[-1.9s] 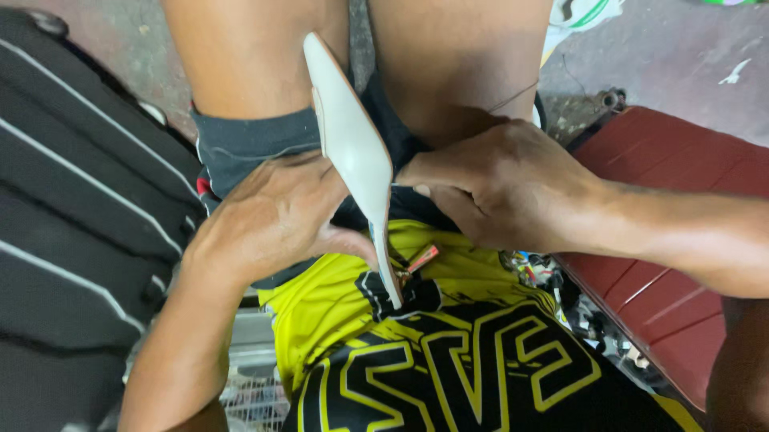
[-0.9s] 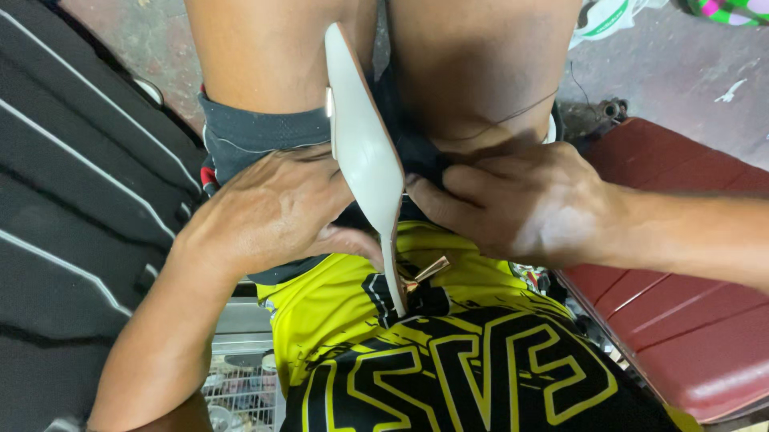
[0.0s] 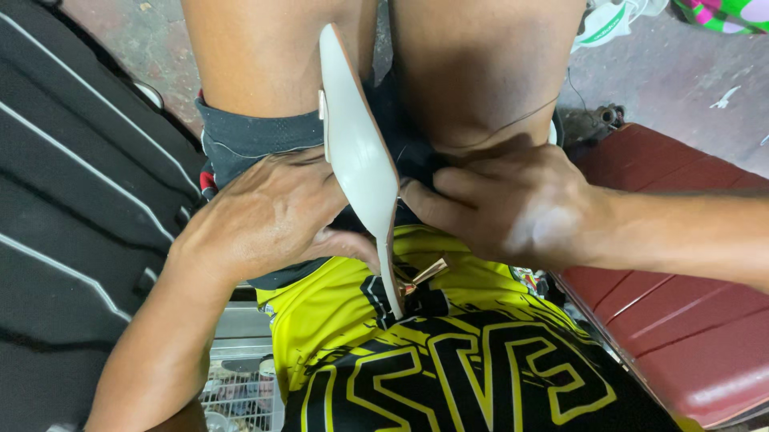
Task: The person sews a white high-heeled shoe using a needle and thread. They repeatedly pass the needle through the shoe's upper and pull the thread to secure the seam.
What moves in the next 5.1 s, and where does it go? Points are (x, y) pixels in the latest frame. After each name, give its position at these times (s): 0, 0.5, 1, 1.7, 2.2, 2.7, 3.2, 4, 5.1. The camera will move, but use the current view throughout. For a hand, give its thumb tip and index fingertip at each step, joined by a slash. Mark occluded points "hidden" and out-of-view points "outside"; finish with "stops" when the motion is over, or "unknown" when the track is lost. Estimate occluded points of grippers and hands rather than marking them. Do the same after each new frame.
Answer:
white high-heeled shoe: (364, 166) (361, 164) (359, 164) (355, 167) (355, 166) (357, 168) (392, 167) (399, 158) (389, 164)
sewing awl needle with wooden handle: (402, 197) (399, 196) (397, 198) (402, 200) (400, 202) (438, 200) (489, 196) (491, 194) (429, 193)
thin sewing thread: (519, 120) (519, 120) (519, 120) (519, 120) (519, 120) (519, 120) (328, 227) (329, 238) (486, 124)
left hand: (373, 265)/(364, 196) (370, 265)/(361, 195) (369, 268)/(355, 195) (370, 270)/(355, 195) (370, 269)/(353, 193) (373, 270)/(358, 196) (263, 233)/(260, 235) (141, 273)/(187, 279) (370, 199)/(372, 183)
right hand: (446, 202)/(403, 187) (439, 209)/(407, 184) (435, 194)/(407, 181) (426, 207)/(413, 207) (419, 204)/(412, 209) (401, 212)/(410, 204) (449, 212)/(426, 201) (459, 198)/(447, 184) (451, 208)/(439, 192)

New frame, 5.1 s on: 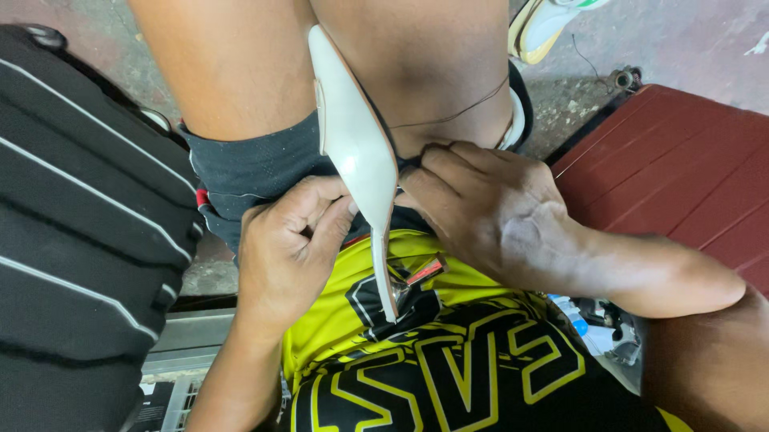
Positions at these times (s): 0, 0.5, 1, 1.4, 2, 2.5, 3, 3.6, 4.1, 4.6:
white high-heeled shoe: (367, 166) (381, 158) (372, 164) (362, 165) (373, 157) (376, 152) (358, 162) (341, 188) (335, 190) (321, 173)
sewing awl needle with wooden handle: (402, 190) (420, 178) (451, 169) (435, 177) (445, 161) (448, 152) (468, 156) (459, 210) (377, 242) (383, 217)
thin sewing thread: (451, 118) (475, 102) (474, 82) (341, 196) (286, 187) (289, 183) (228, 198) stops
left hand: (352, 201)/(352, 185) (369, 191)/(372, 178) (405, 247)/(357, 179) (321, 201)/(314, 177) (75, 221)/(97, 213) (73, 230)/(129, 160) (373, 257)/(307, 170) (326, 257)/(321, 189) (329, 273)/(313, 203) (353, 245)/(328, 209)
right hand: (426, 202)/(411, 188) (410, 191)/(456, 187) (427, 189)/(487, 165) (376, 254)/(418, 148) (386, 246)/(432, 147) (388, 233)/(433, 135) (443, 167)/(447, 133) (435, 205)/(427, 187) (408, 243)/(386, 233) (434, 227)/(402, 210)

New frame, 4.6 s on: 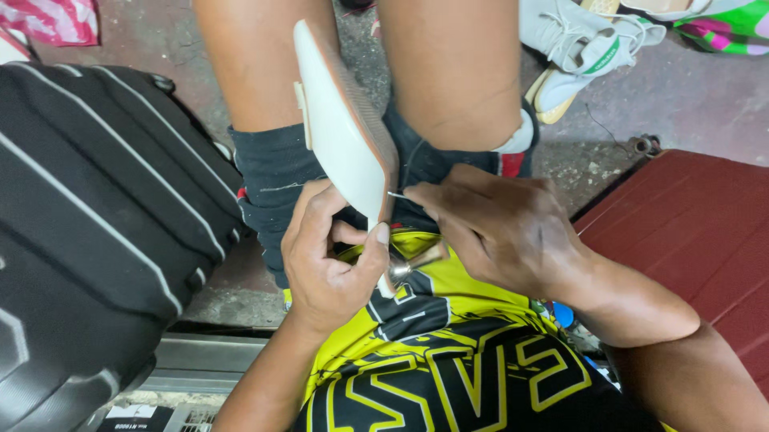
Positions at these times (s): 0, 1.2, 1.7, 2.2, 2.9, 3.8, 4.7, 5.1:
white high-heeled shoe: (357, 158) (362, 158) (358, 156) (400, 161) (388, 160) (386, 160) (390, 167) (401, 157)
sewing awl needle with wooden handle: (402, 197) (402, 187) (390, 185) (435, 179) hidden (424, 184) (427, 189) (434, 189)
thin sewing thread: (282, 187) (282, 187) (282, 187) (327, 187) (371, 197) (394, 218) (456, 122) (472, 114)
left hand: (376, 226)/(358, 186) (384, 240)/(370, 190) (380, 240)/(365, 189) (261, 183)/(248, 174) (329, 194)/(340, 199) (380, 194)/(385, 188) (388, 204)/(379, 197) (393, 199)/(394, 195)
right hand: (445, 212)/(418, 189) (423, 191)/(404, 180) (396, 187)/(406, 181) (452, 182)/(436, 176) (447, 183)/(425, 179) (441, 194)/(427, 177) (447, 190)/(442, 183) (430, 203)/(468, 192)

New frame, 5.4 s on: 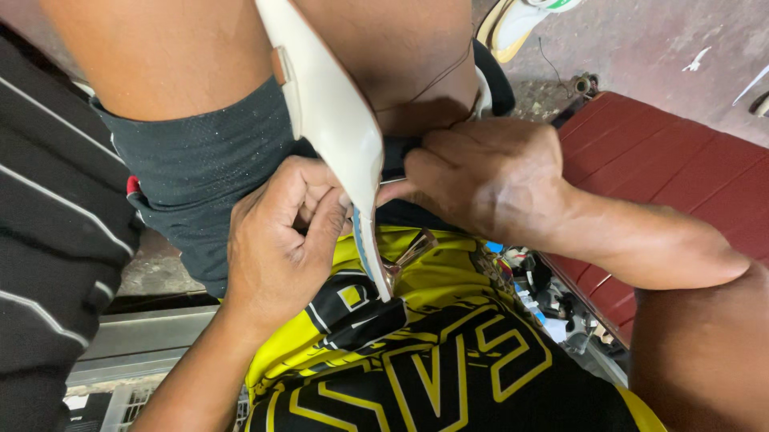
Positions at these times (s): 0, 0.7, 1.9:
white high-heeled shoe: (345, 138) (328, 138) (321, 144)
sewing awl needle with wooden handle: (398, 180) (393, 175) (423, 216)
thin sewing thread: (439, 77) (381, 175) (387, 188)
left hand: (344, 191)/(343, 184) (376, 211)/(336, 162) (360, 213)/(335, 160)
right hand: (387, 193)/(451, 179) (411, 194)/(426, 176) (432, 231)/(424, 205)

